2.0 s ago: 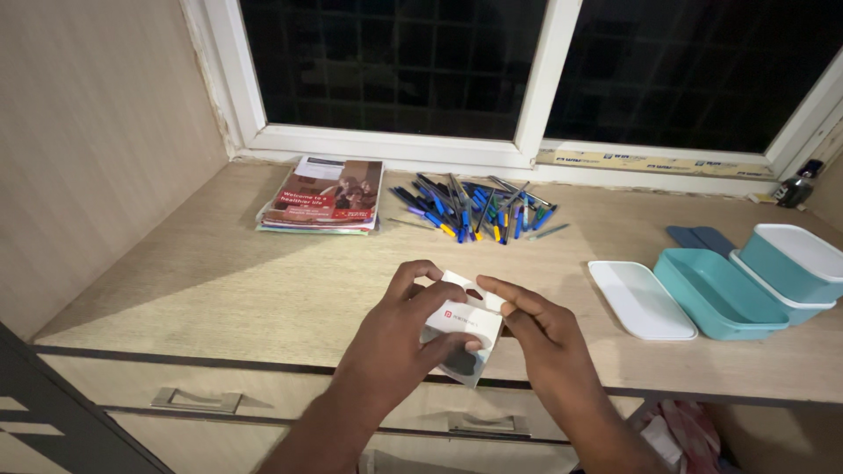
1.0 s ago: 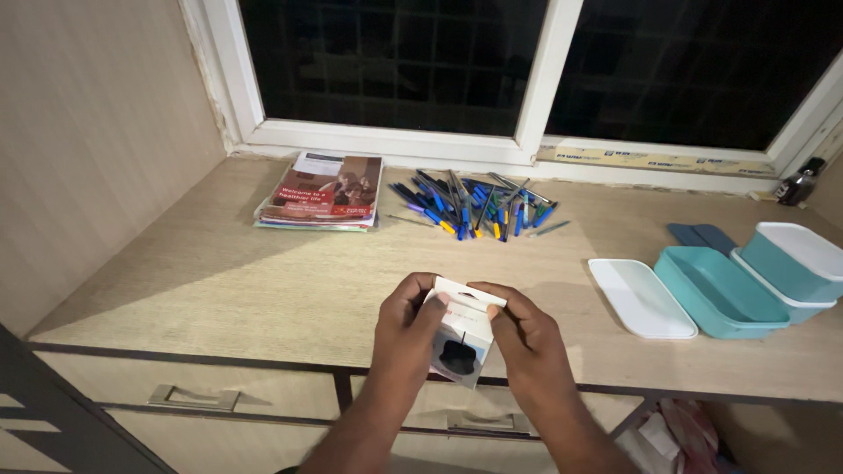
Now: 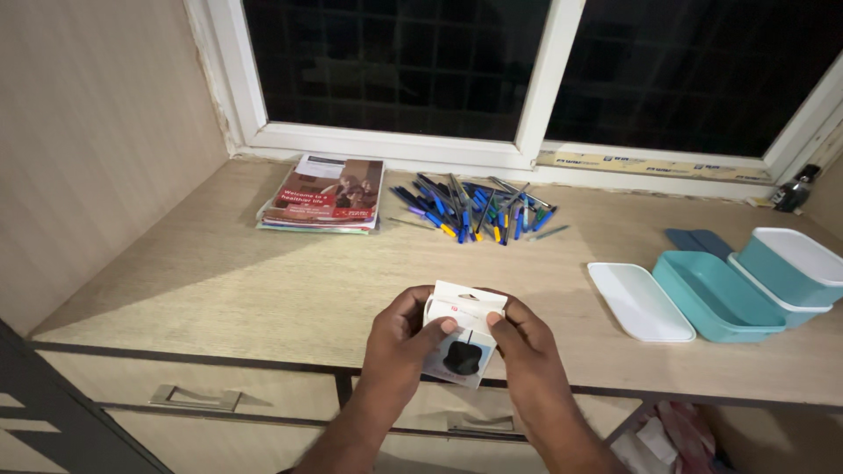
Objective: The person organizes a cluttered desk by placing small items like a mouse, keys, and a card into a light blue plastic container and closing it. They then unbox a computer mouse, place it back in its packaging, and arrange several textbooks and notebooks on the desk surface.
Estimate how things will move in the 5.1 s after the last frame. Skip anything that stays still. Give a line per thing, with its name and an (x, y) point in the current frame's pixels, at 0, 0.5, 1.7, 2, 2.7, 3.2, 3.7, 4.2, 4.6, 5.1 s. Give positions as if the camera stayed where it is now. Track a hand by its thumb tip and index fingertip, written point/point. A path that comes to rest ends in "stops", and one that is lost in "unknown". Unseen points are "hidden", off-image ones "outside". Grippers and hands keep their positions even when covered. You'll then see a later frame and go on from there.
white computer mouse box: (462, 336) (459, 330) (457, 332) (453, 329) (323, 307) (185, 289) (143, 285) (116, 282) (101, 280) (92, 279)
left hand: (452, 324)/(450, 300) (437, 303)/(420, 286) (441, 301)/(441, 285) (453, 359)/(407, 280) (326, 348)/(273, 294) (182, 318)/(123, 282) (141, 323)/(85, 283) (110, 314)/(73, 277) (92, 309)/(60, 276) (86, 308)/(75, 273)
right hand: (491, 316)/(474, 303) (473, 337)/(483, 295) (464, 351)/(473, 317) (476, 322)/(477, 306) (397, 321)/(403, 306) (353, 328)/(355, 296) (342, 332)/(339, 309) stops

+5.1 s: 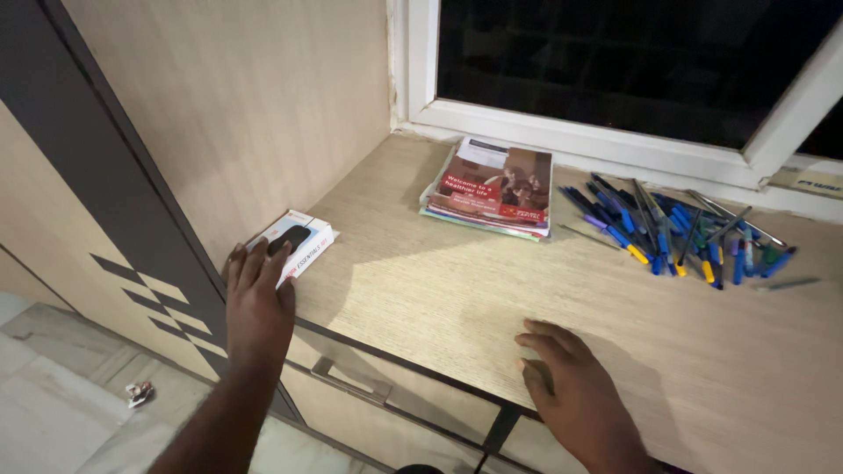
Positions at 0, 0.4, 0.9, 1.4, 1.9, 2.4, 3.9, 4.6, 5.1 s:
left hand: (287, 278)/(285, 243) (290, 282)/(290, 241) (487, 378)/(499, 338) (581, 457)/(583, 387) (591, 466)/(590, 393) (602, 444)/(596, 401) (607, 348)/(574, 294) (591, 266)/(553, 226) (559, 241)/(539, 211)
right hand: (525, 369)/(520, 338) (529, 371)/(523, 346) (569, 371)/(553, 343) (630, 430)/(610, 398) (678, 418)/(657, 400) (719, 427)/(703, 409) (752, 394)/(754, 373) (746, 323)/(791, 296) (752, 317)/(792, 295)

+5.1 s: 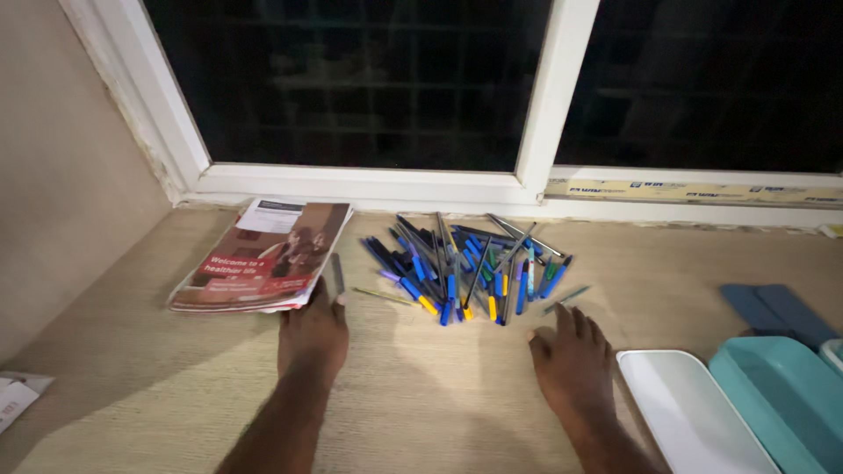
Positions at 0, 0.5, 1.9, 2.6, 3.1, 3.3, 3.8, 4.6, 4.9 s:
gray-green pen: (569, 298) (569, 298) (569, 298) (569, 298) (569, 298) (569, 298) (569, 298) (554, 285) (552, 295)
white plastic lid: (690, 415) (690, 415) (690, 415) (690, 415) (690, 415) (690, 415) (690, 415) (690, 415) (723, 462)
left hand: (341, 302)/(315, 272) (355, 305)/(331, 282) (416, 281)/(374, 252) (431, 289)/(386, 256) (441, 361)/(398, 314) (439, 382)/(401, 330) (437, 400)/(402, 343) stops
right hand: (532, 336)/(561, 304) (536, 329)/(561, 296) (534, 301)/(554, 276) (535, 309)/(556, 280) (605, 398)/(576, 358) (615, 428)/(585, 383) (642, 445)/(646, 399) (549, 337)/(551, 299) outside/(660, 422)

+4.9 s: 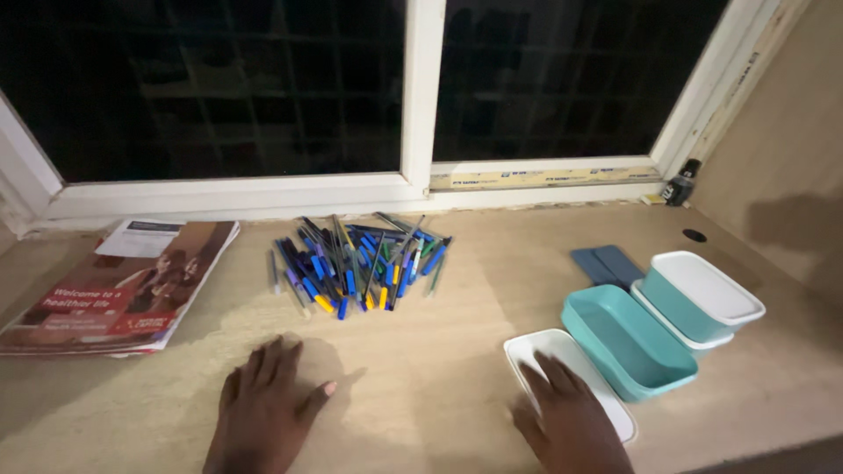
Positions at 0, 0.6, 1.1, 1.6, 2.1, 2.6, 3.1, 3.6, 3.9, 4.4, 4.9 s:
white plastic lid: (569, 384) (569, 404) (638, 340) (620, 320) (617, 320) (622, 316) (655, 315) (662, 311) (637, 307) stops
long teal plastic container: (627, 342) (627, 342) (627, 342) (612, 338) (610, 335) (612, 331) (643, 327) (648, 323) (624, 309) stops
stacked teal containers with white lids: (697, 300) (697, 300) (697, 300) (697, 300) (697, 300) (697, 297) (736, 297) (739, 297) (734, 299) (734, 299) hidden
dark blue pouch: (606, 265) (606, 265) (606, 265) (606, 265) (606, 265) (606, 265) (614, 258) (611, 255) (611, 248) stops
left hand: (329, 388)/(294, 338) (359, 405)/(337, 357) (447, 437)/(423, 377) (443, 437)/(419, 375) (443, 437)/(417, 379) (438, 440)/(416, 379) (439, 437)/(413, 380) (439, 435)/(418, 376) (441, 432)/(419, 376) (418, 423)/(404, 369) (227, 379)/(212, 341)
right hand: (523, 417)/(527, 364) outside/(593, 430) (680, 393)/(643, 341) (620, 388)/(616, 341) (610, 379)/(587, 326) (615, 362)/(584, 312) (645, 356)/(614, 308) (637, 357)/(617, 301) (578, 373)/(562, 327) (436, 427)/(430, 381) (448, 408)/(443, 369)

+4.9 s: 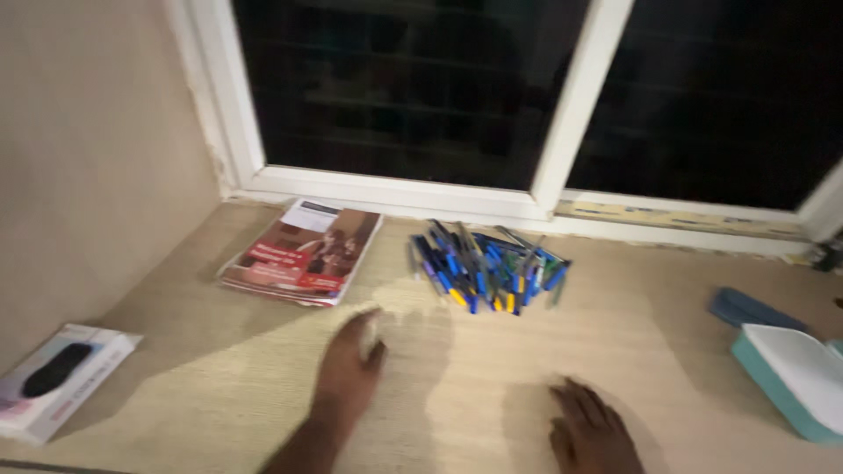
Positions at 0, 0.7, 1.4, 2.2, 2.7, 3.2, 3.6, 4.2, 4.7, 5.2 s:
red health insurance brochure: (307, 250) (305, 249) (306, 263) (300, 328) (300, 291) (318, 278) (313, 275) (315, 271) (298, 289) (269, 397)
stack of notebooks with green patterned cover: hidden hidden hidden (289, 237) (289, 237) (296, 227) (302, 222) (311, 219) (235, 263) (263, 295)
left hand: (381, 344)/(374, 309) (260, 281)/(245, 268) (269, 305)/(252, 292) (241, 378)/(230, 371) (253, 328)/(229, 326) (279, 293)/(264, 307) (277, 283)/(271, 288) (273, 283)/(266, 284) (258, 311)/(257, 306) (210, 416)/(220, 404)
right hand: (557, 426)/(557, 387) (563, 435)/(564, 392) (552, 424)/(553, 384) (523, 419)/(522, 380) (346, 381)/(370, 317) (351, 339)/(361, 305) (352, 335)/(357, 304) (353, 327)/(359, 298) (359, 341)/(351, 304) outside/(353, 406)

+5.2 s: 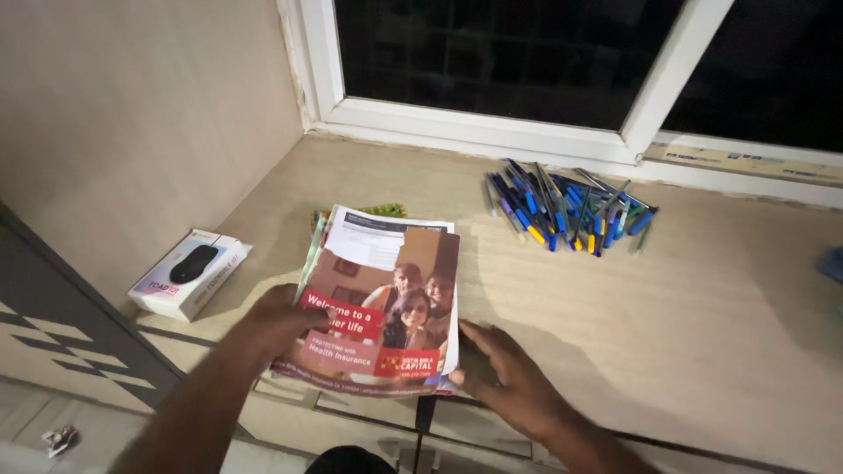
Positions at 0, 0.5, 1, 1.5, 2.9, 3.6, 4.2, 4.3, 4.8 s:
red health insurance brochure: (377, 305) (382, 308) (434, 344) (529, 366) (605, 355) (594, 350) stops
left hand: (327, 315)/(331, 308) (352, 371)/(318, 319) (366, 395)/(361, 348) (449, 416)/(430, 377) (466, 379)/(469, 352) (313, 350)/(286, 318) (291, 348)/(285, 328) (297, 343)/(284, 330) (296, 340)/(277, 322)
right hand: (453, 377)/(458, 320) (453, 372)/(457, 339) (502, 396)/(504, 378) (609, 419)/(604, 405) (666, 419)/(671, 382) (424, 344)/(441, 327) (411, 353)/(443, 325) (413, 351)/(443, 326) (425, 354)/(441, 332)

